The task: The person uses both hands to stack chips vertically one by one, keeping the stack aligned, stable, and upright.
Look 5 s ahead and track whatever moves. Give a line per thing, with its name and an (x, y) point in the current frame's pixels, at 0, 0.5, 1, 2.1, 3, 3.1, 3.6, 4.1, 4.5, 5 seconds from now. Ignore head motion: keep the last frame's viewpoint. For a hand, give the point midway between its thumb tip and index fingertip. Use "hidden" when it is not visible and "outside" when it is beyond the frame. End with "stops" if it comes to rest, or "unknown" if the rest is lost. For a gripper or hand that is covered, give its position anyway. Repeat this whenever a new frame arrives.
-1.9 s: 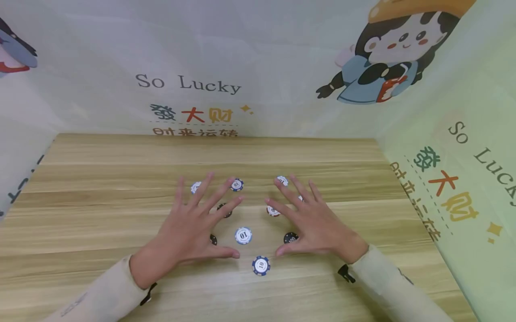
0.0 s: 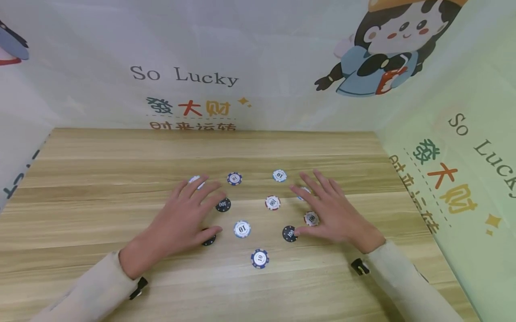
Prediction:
left hand: (221, 207) (233, 223) stops
right hand: (284, 205) (276, 197) (267, 199) (265, 201) (265, 201) (265, 201) (265, 204) (262, 205) (261, 205) (258, 208)

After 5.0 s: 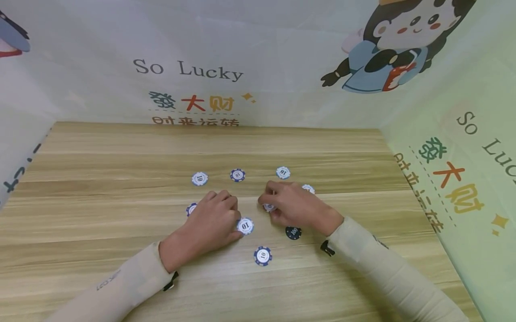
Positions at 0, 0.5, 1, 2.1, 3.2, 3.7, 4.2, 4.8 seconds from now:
white 100 poker chip with red edge marks: (270, 206) (264, 211) (261, 214) (250, 221) (246, 226) stops
right hand: (261, 205) (255, 210) (252, 212) (243, 219) (237, 224) (237, 224) (238, 223) (250, 215)

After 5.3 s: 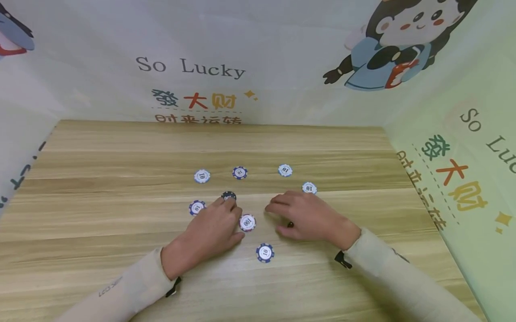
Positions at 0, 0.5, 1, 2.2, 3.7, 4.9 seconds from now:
black 100 poker chip: (292, 225) (292, 225) (292, 225) (294, 226) (290, 220) (272, 215)
right hand: (265, 214) (272, 219) (278, 225) (284, 229) (279, 223) (262, 221)

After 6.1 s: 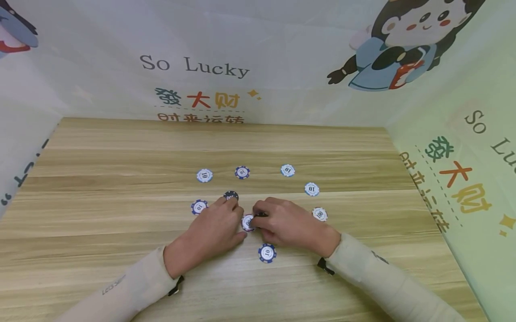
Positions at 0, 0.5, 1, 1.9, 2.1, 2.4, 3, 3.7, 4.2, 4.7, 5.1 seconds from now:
black 100 poker chip: (260, 216) (254, 218) (251, 220) stops
left hand: (237, 220) (237, 220) (235, 220) (235, 220) (235, 219) (235, 220) (235, 220) (235, 219) (238, 218) (244, 215) (246, 214)
right hand: (250, 222) (244, 223) (242, 224) (240, 225) (239, 225) (239, 225) (240, 225) (241, 223) (272, 213) (295, 212) (303, 213)

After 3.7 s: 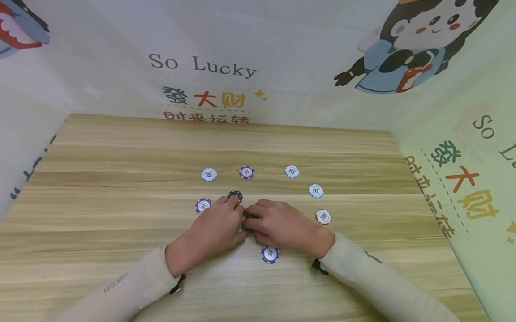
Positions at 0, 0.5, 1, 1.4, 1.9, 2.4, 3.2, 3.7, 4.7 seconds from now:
white 100 poker chip with red edge marks: (323, 216) (323, 216) (323, 216) (323, 216) (323, 217) (324, 217) (322, 215) (319, 214) (301, 213)
left hand: (238, 219) (241, 218) (247, 215) stops
right hand: (244, 223) (275, 214) (299, 213) (307, 215) (307, 215) (309, 214) (309, 215) (306, 213) (288, 212)

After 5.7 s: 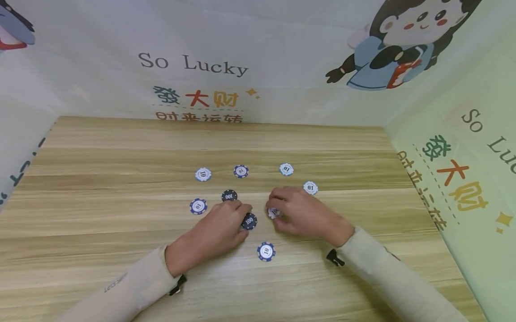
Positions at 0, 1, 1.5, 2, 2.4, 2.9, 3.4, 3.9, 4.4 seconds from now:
white 100 poker chip with red edge marks: (275, 212) (254, 219) (248, 222) stops
right hand: (265, 210) (246, 215) (241, 216) (241, 217) (241, 217) (240, 216) (252, 218) (255, 241) (257, 252)

